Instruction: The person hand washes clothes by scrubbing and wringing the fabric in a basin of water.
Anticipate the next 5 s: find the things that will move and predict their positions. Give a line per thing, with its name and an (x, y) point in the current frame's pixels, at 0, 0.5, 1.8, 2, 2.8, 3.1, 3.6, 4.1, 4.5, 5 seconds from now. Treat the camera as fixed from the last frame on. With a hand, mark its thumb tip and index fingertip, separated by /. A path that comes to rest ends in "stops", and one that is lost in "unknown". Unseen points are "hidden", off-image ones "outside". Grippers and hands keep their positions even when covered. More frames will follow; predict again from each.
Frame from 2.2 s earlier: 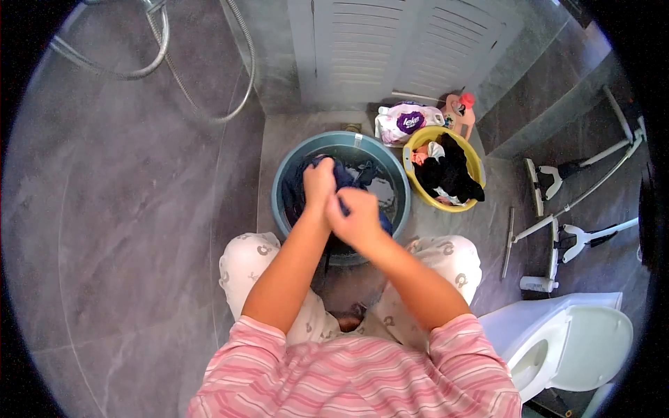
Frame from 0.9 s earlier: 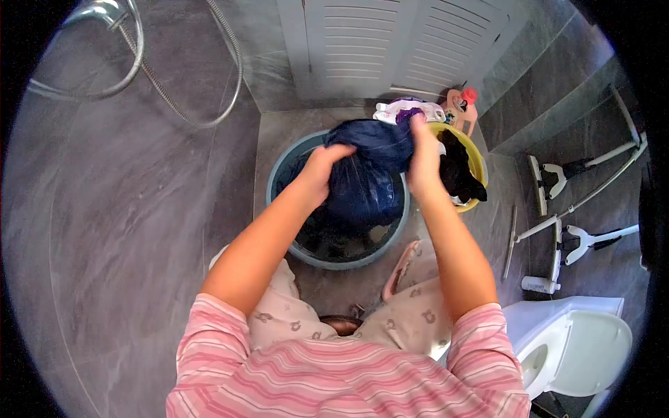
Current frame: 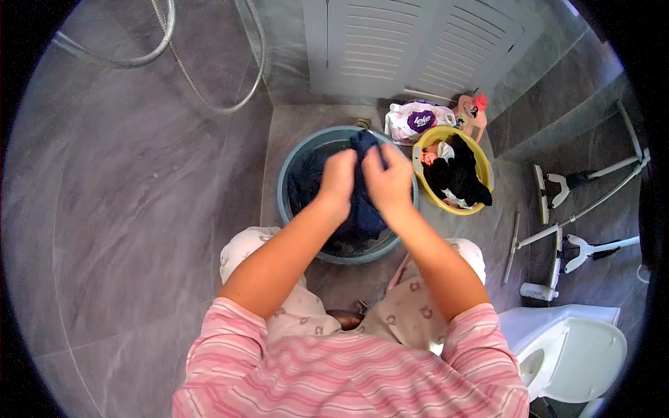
dark navy blue garment: (362, 188) (344, 176) (358, 206) (376, 210) (374, 215) (353, 195) (352, 186) (360, 185) (347, 194) (347, 189)
left hand: (354, 153)/(364, 158) (336, 147)/(362, 158) (350, 158)/(361, 163) (371, 177)/(378, 183) (369, 171)/(375, 177) (353, 161)/(357, 167) (343, 153)/(356, 160) (354, 152)/(364, 166) (349, 151)/(358, 161) (352, 150)/(364, 161)
right hand: (369, 151)/(379, 164) (344, 193)/(358, 199) (361, 177)/(371, 183) (387, 154)/(390, 170) (380, 156)/(384, 169) (345, 198)/(357, 199) (341, 208)/(354, 214) (348, 205)/(363, 210) (329, 223)/(347, 231) (330, 226)/(343, 227)

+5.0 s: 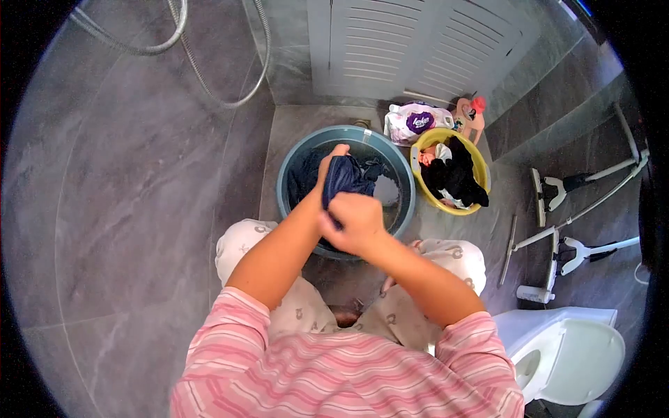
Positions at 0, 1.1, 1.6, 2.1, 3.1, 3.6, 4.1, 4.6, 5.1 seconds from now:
dark navy blue garment: (345, 180) (358, 193) (352, 173) (353, 170) (352, 175) (344, 174) (344, 174) (342, 173) (349, 190)
left hand: (350, 144)/(361, 154) (350, 156)/(368, 160) (355, 152)/(365, 158) (346, 147)/(361, 153) (347, 146)/(355, 155) (338, 144)/(349, 153) (341, 144)/(355, 155) (327, 143)/(352, 149) (334, 156)/(354, 155)
right hand: (327, 213)/(339, 215) (364, 162)/(369, 173) (336, 188)/(352, 197) (329, 201)/(348, 203) (332, 213)/(341, 206) (326, 202)/(336, 206) (321, 200)/(338, 204) (313, 207)/(328, 207) (348, 160)/(354, 156)

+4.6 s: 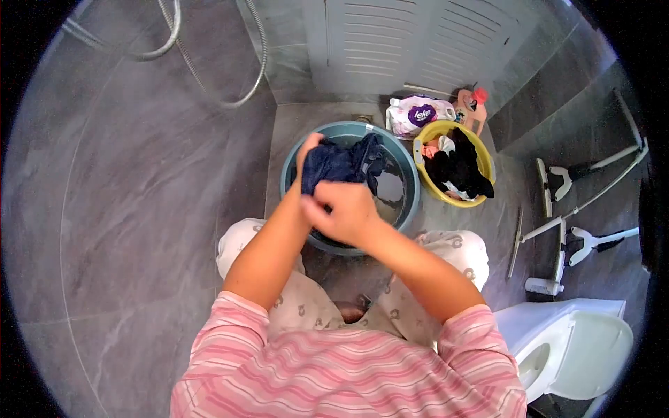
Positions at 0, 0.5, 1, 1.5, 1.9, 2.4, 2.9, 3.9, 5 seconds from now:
dark navy blue garment: (340, 167) (348, 184) (356, 178) (366, 180) (341, 176) (374, 188) (382, 187) (403, 163) (363, 203)
left hand: (325, 138)/(350, 143) (331, 151)/(352, 149) (336, 141)/(353, 149) (349, 152)/(362, 165) (343, 149)/(360, 145) (361, 159)/(376, 166) (363, 155)/(379, 160) (398, 181)/(395, 149) (351, 138)/(366, 142)
right hand: (311, 201)/(326, 201) (345, 153)/(352, 150) (360, 153)/(362, 152) (367, 136)/(369, 141) (336, 160)/(346, 166) (368, 142)/(374, 141) (386, 129)/(386, 138) (423, 118)/(417, 120) (359, 139)/(369, 137)

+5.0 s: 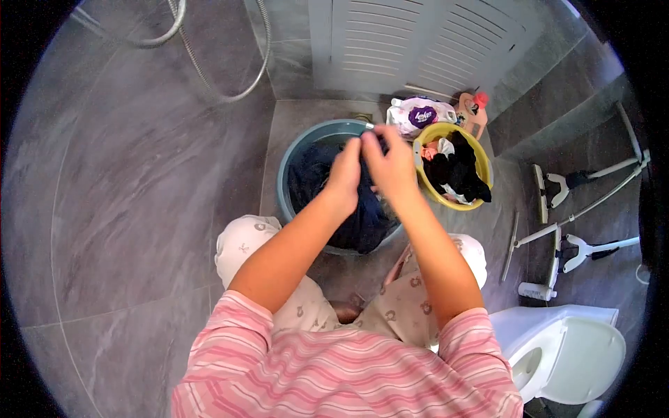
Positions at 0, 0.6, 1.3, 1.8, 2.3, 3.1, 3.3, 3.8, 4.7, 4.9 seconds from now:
dark navy blue garment: (366, 204) (356, 197) (360, 189) (360, 167) (351, 164) (329, 147) (360, 173) (357, 177) (375, 192) (355, 177)
left hand: (356, 137)/(371, 143) (361, 129)/(375, 140) (360, 141)/(366, 148) (358, 144)/(371, 159) (339, 133)/(355, 146) (312, 102)/(321, 92) (370, 164)/(350, 140) (346, 111)/(351, 134) (381, 144)/(387, 160) (350, 129)/(358, 152)
right hand: (365, 139)/(374, 137) (372, 134)/(374, 140) (368, 148)/(373, 152) (350, 176)/(362, 179) (337, 180)/(351, 178) (364, 154)/(364, 148) (377, 145)/(374, 136) (374, 141)/(378, 142) (390, 133)/(391, 156) (353, 163)/(361, 179)

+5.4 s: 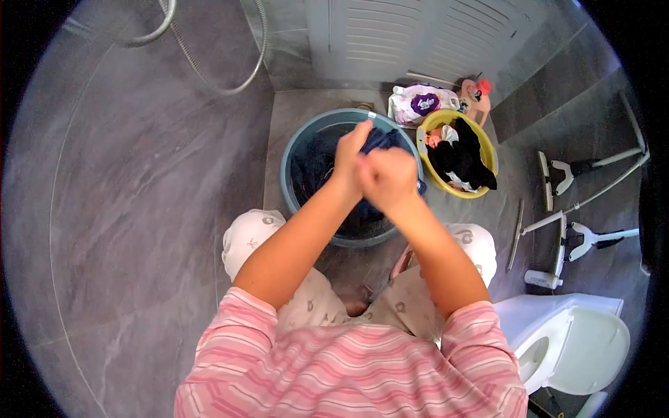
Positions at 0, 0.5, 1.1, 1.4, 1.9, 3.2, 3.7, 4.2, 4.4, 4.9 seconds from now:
dark navy blue garment: (383, 152) (380, 156) (410, 175) (388, 158) (371, 181) (398, 155) (368, 159) (358, 149) (383, 172) (353, 146)
left hand: (364, 123)/(381, 136) (354, 130)/(371, 136) (402, 151)/(404, 174) (352, 121)/(366, 136) (374, 123)/(360, 102) (392, 179)/(382, 155) (339, 100)/(359, 107) (332, 108)/(356, 126) (370, 129)/(381, 135) (339, 91)/(357, 106)
right hand: (355, 163)/(372, 172) (350, 174)/(364, 183) (419, 111)/(420, 129) (361, 165)/(374, 177) (388, 124)/(385, 140) (448, 118)/(442, 101) (378, 148)/(382, 126) (349, 155)/(362, 153) (379, 118)/(380, 122) (381, 151)/(380, 140)

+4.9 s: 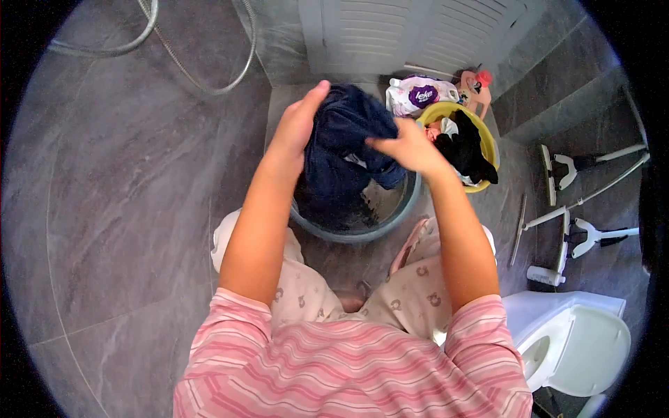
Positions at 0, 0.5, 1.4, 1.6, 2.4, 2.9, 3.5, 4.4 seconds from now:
dark navy blue garment: (341, 141) (384, 136) (395, 152) (381, 162) (355, 142) (355, 151) (378, 168) (390, 168)
left hand: (322, 84)/(342, 99) (365, 121)/(369, 120) (402, 134)/(383, 136) (389, 125)/(382, 121) (334, 105)/(356, 114) (345, 107)/(370, 121) (369, 126)/(380, 143) (380, 128)/(387, 145)
right hand: (370, 146)/(371, 133) (418, 106)/(419, 90) (414, 116)/(400, 115) (400, 106)/(379, 113) (343, 148)/(362, 123) (359, 133)/(367, 142) (377, 113)/(378, 122) (397, 112)/(395, 120)

